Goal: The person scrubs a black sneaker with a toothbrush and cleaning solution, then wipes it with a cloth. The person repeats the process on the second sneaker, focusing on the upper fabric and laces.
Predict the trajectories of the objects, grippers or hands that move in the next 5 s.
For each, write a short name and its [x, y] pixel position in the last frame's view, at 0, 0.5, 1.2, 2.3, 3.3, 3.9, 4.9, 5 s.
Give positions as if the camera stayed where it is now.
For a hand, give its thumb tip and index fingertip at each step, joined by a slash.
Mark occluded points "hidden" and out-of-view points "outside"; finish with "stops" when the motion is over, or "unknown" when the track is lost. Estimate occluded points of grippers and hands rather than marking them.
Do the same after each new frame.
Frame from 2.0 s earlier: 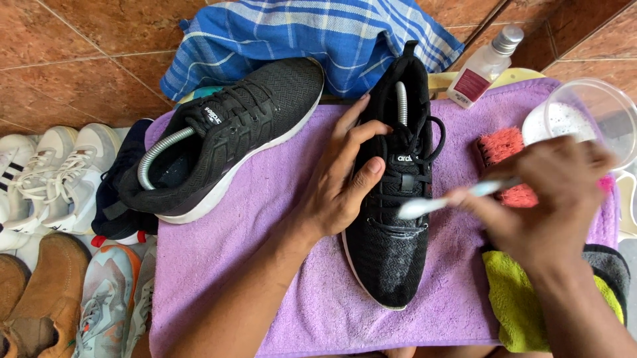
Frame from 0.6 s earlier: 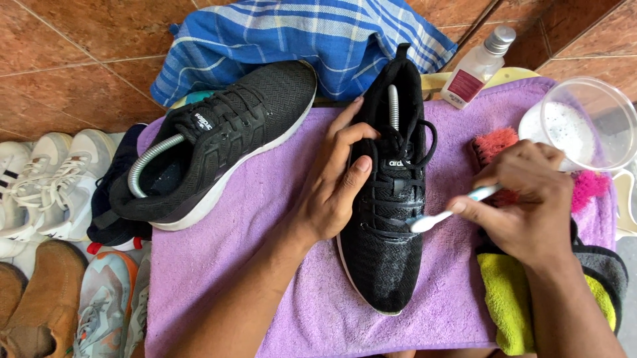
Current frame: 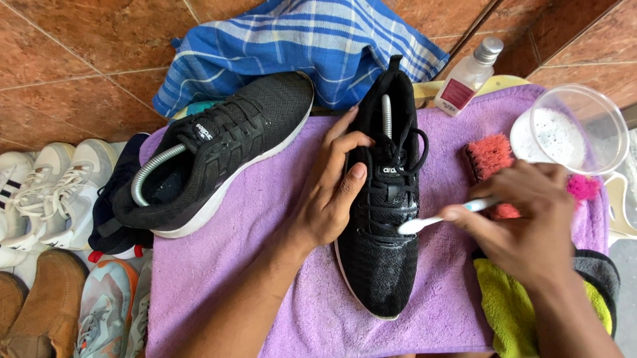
white and teal toothbrush: [462, 210] [578, 156] [594, 155] [454, 197] [471, 219] [474, 228] [451, 202] [459, 190]
right hand: [449, 207]/[473, 201] [606, 157]/[599, 152] [633, 182]/[628, 174] [432, 199]/[459, 190] [461, 221]/[492, 214] [463, 226]/[492, 226] [439, 207]/[459, 198] [450, 190]/[475, 186]

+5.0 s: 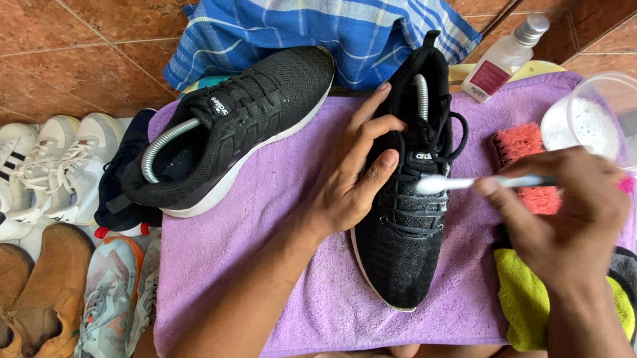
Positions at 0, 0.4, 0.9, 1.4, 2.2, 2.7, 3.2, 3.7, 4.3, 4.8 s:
white and teal toothbrush: [488, 182] [466, 198] [452, 205] [466, 221] [486, 229] [459, 239] [464, 242] [481, 248] [504, 254] [477, 251]
right hand: [478, 182]/[506, 178] [446, 201]/[479, 200] [430, 202]/[467, 199] [443, 227]/[468, 219] [480, 229]/[516, 226] [444, 231]/[480, 240] [444, 239]/[481, 244] [464, 245]/[501, 248] [491, 252]/[523, 255] [460, 245]/[495, 248]

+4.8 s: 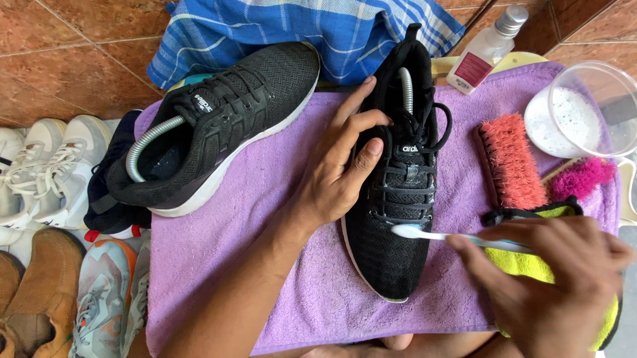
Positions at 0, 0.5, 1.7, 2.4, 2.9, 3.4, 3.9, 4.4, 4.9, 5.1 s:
white and teal toothbrush: [464, 240] [474, 240] [451, 198] [630, 116] [626, 125] [621, 135] [483, 157] [469, 147] [488, 154] [477, 173]
right hand: [447, 234]/[481, 235] [464, 232]/[496, 235] [432, 195]/[469, 199] [613, 155]/[612, 160] unknown

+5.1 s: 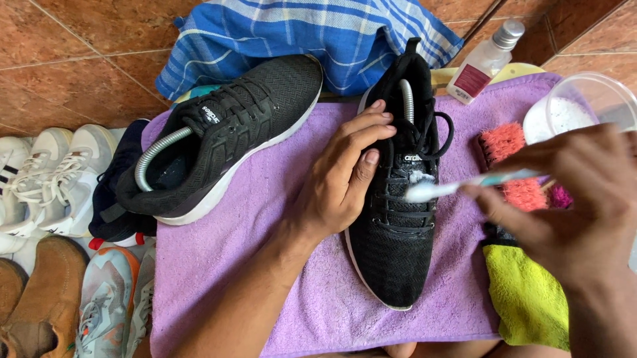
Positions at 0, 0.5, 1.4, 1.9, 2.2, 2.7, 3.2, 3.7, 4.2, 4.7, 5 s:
white and teal toothbrush: [478, 182] [471, 187] [473, 157] [489, 182] [483, 194] [455, 209] [476, 216] [459, 233] [457, 230] [488, 240] [445, 238]
right hand: [468, 181]/[500, 171] [464, 189]/[490, 178] [452, 164]/[484, 157] [473, 189]/[499, 182] [466, 201]/[494, 192] [441, 213]/[473, 204] [456, 214]/[486, 215] [441, 228]/[471, 232] [441, 232]/[471, 234] [469, 244]/[496, 238] [428, 249]/[453, 246]

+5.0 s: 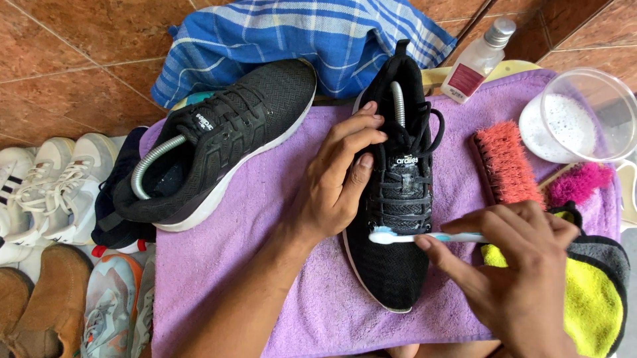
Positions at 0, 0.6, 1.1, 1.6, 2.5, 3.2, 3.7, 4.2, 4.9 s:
white and teal toothbrush: [440, 238] [464, 203] [418, 206] [427, 181] [463, 191] [458, 214] [452, 175] [460, 173] [491, 166]
right hand: [423, 250]/[448, 245] [443, 203]/[481, 201] [397, 198]/[428, 193] [402, 179]/[433, 179] [443, 206]/[470, 195] [458, 216]/[478, 201] [447, 170]/[473, 156] [451, 175]/[480, 163] [476, 167]/[489, 162]

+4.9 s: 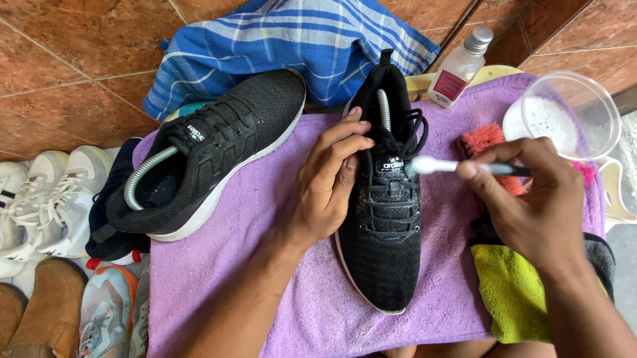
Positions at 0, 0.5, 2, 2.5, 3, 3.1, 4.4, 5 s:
white and teal toothbrush: [476, 168] [464, 177] hidden [584, 141] [533, 167] [512, 177] [442, 188] [456, 181]
left hand: [350, 158]/[372, 142] [349, 158]/[369, 143] [351, 195]/[335, 160] [354, 185]/[331, 128] [349, 171]/[333, 125] [350, 167]/[333, 119] [325, 148]/[333, 105] [322, 146]/[332, 101]

